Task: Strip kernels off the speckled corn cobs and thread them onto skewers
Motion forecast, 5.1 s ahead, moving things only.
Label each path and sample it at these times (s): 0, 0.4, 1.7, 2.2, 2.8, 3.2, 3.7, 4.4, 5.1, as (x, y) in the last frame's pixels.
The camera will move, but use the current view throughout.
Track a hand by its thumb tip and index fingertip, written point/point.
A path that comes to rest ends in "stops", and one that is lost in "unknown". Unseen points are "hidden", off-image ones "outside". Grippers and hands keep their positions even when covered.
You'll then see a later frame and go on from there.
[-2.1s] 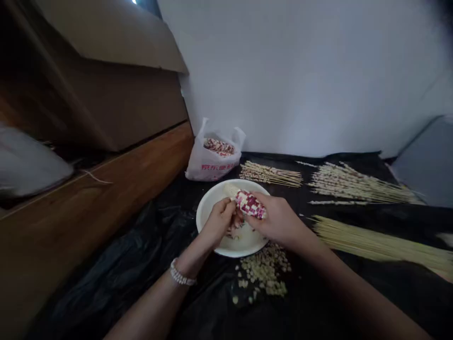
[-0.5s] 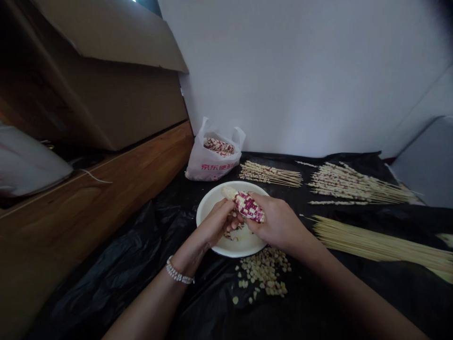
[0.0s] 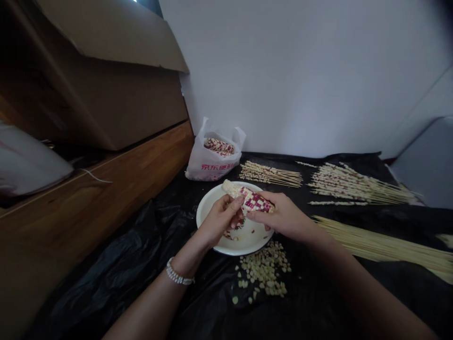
left hand: (244, 196)/(239, 207) (237, 194)/(236, 209) (238, 196)/(236, 212) (229, 191)/(239, 219) (241, 201)/(239, 221) (238, 216)/(240, 214) (245, 201)/(243, 212) (239, 193)/(241, 217) (238, 206)/(242, 215)

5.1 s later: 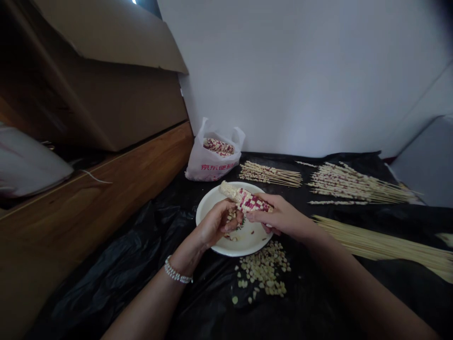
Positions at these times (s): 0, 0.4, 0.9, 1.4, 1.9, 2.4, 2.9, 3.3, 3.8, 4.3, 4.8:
left hand: (237, 206)/(241, 215) (237, 217)/(236, 213) (235, 200)/(237, 215) (237, 208)/(234, 213) (236, 192)/(237, 214) (236, 205)/(235, 209) (236, 206)/(237, 216) (236, 204)/(238, 214) (238, 212)/(235, 212) (243, 198)/(240, 210) (239, 194)/(240, 206)
right hand: (246, 216)/(246, 211) (243, 218)/(242, 212) (250, 216)/(243, 196) (247, 220)/(242, 198) (250, 216)/(242, 202) (247, 216)/(240, 204) (248, 217)/(241, 199) (250, 215)/(242, 196) (246, 219)/(241, 197) stops

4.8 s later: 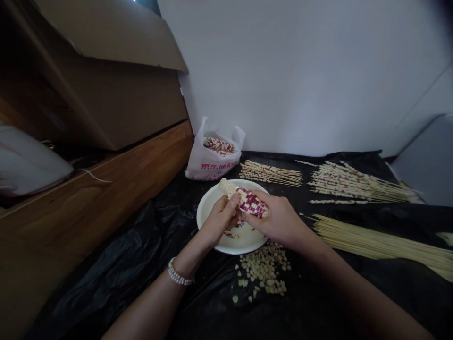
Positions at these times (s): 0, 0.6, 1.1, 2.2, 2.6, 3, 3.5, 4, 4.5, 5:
left hand: (239, 193)/(240, 205) (238, 196)/(239, 210) (241, 200)/(240, 214) (239, 212)/(238, 212) (240, 204)/(238, 219) (239, 206)/(239, 214) (239, 205)/(239, 219) (239, 198)/(238, 218) (239, 211)/(236, 211) (244, 199)/(240, 212)

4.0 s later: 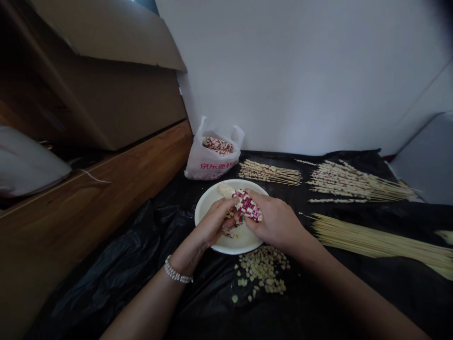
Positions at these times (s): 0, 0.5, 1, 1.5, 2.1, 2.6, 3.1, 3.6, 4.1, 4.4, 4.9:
left hand: (238, 197)/(238, 218) (238, 210)/(236, 210) (243, 198)/(239, 211) (236, 195)/(236, 215) (238, 201)/(237, 213) (239, 204)/(238, 215) (241, 203)/(238, 215) (240, 198)/(237, 215) (236, 197)/(238, 218) (236, 199)/(239, 220) (237, 206)/(237, 219)
right hand: (249, 215)/(243, 199) (245, 218)/(240, 204) (249, 212)/(243, 199) (249, 213)/(242, 199) (247, 215)/(241, 201) (247, 215)/(241, 201) (249, 217)/(246, 203) (249, 215)/(244, 197) (250, 215)/(246, 195) (251, 214)/(245, 189) (248, 220)/(241, 195)

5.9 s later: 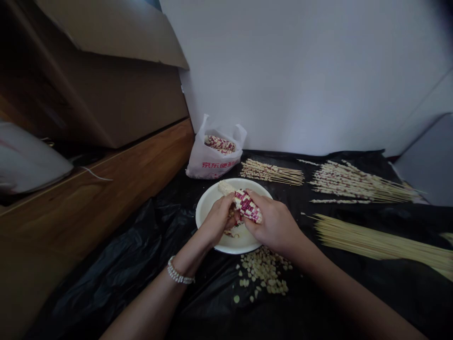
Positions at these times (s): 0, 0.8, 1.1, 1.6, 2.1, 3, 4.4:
left hand: (235, 192)/(237, 211) (243, 191)/(240, 203) (242, 193)/(239, 203) (237, 194)/(237, 208) (235, 188)/(239, 215) (237, 199)/(237, 213) (238, 202)/(238, 208)

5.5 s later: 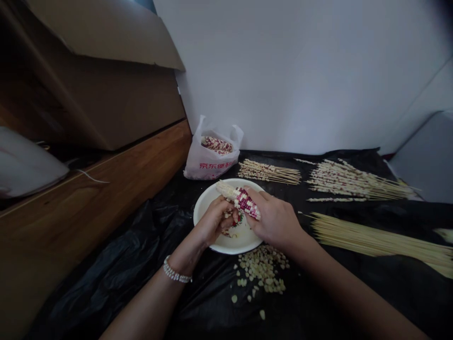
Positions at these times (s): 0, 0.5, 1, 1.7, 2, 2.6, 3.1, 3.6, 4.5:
left hand: (237, 205)/(235, 206) (239, 196)/(238, 207) (239, 212)/(236, 208) (232, 198)/(233, 214) (235, 210)/(232, 207) (236, 212)/(234, 210) (234, 206)/(236, 212) stops

